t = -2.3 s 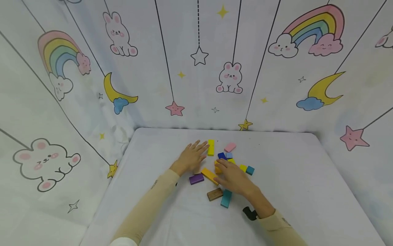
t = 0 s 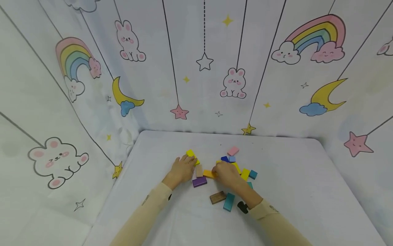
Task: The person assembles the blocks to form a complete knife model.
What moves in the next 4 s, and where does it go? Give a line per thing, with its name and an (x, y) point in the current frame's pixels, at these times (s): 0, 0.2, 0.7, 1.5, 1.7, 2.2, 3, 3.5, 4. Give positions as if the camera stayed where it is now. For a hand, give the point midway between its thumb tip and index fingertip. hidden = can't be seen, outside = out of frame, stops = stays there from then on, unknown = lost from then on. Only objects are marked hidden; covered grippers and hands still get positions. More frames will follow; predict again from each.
long yellow block: (193, 157) (192, 158) (189, 159) (187, 159) (187, 158) (186, 157) stops
long orange block: (211, 175) (211, 173) (210, 169) (207, 162) (206, 161) (203, 159) (198, 157) (199, 156) (202, 157)
short orange block: (219, 164) (219, 162) (217, 157) (218, 151) (218, 151) (218, 150) (219, 149) (218, 152) (218, 154)
left hand: (196, 164) (195, 166) (192, 167) (191, 166) (190, 164) stops
right hand: (215, 176) (215, 174) (215, 170) (211, 161) (210, 160) (208, 159) (205, 156) (206, 155) (218, 156)

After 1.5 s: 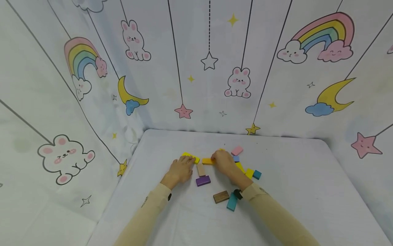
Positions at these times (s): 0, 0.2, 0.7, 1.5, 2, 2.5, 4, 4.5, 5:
long orange block: (211, 161) (209, 161) (207, 159) (202, 156) (202, 156) (206, 156) stops
right hand: (215, 161) (214, 160) (211, 158) (209, 156) (210, 154) (221, 155) (224, 159) (224, 159) (224, 162)

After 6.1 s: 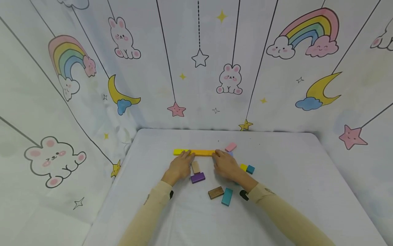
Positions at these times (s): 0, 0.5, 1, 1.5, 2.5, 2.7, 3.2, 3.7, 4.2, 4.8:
right hand: (214, 159) (214, 158) (215, 155) (228, 150) (229, 154) stops

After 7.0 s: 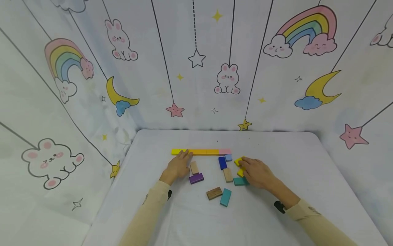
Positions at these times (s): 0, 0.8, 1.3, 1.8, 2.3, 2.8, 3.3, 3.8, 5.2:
short yellow block: (239, 162) (237, 154) stops
dark blue block: (222, 163) (222, 163) (222, 163) (222, 163) (222, 163) (222, 163) (222, 162) (221, 164) (211, 165)
right hand: (243, 167) (240, 160) (238, 158) (237, 157) (236, 155) (230, 157) (226, 167) (224, 170) (214, 172)

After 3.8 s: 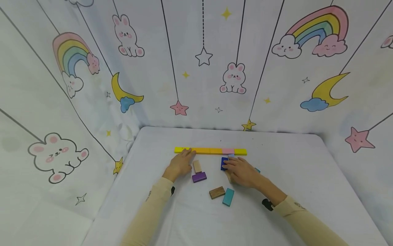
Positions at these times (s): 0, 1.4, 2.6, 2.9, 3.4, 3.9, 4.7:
dark blue block: (225, 163) (215, 164) (209, 161) (208, 159) (207, 158) stops
right hand: (228, 170) (218, 172) (210, 170) (209, 169) (208, 167) stops

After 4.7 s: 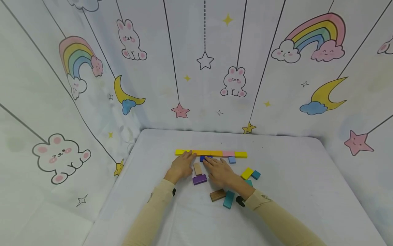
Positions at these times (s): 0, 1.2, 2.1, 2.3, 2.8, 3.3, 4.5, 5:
light natural wood block: (198, 168) (198, 168) (199, 168) (201, 169) (204, 170) (210, 169) (216, 165) (218, 162)
right hand: (207, 168) (205, 166) (202, 176) (204, 176) (207, 176) (214, 176) (217, 173) (219, 171)

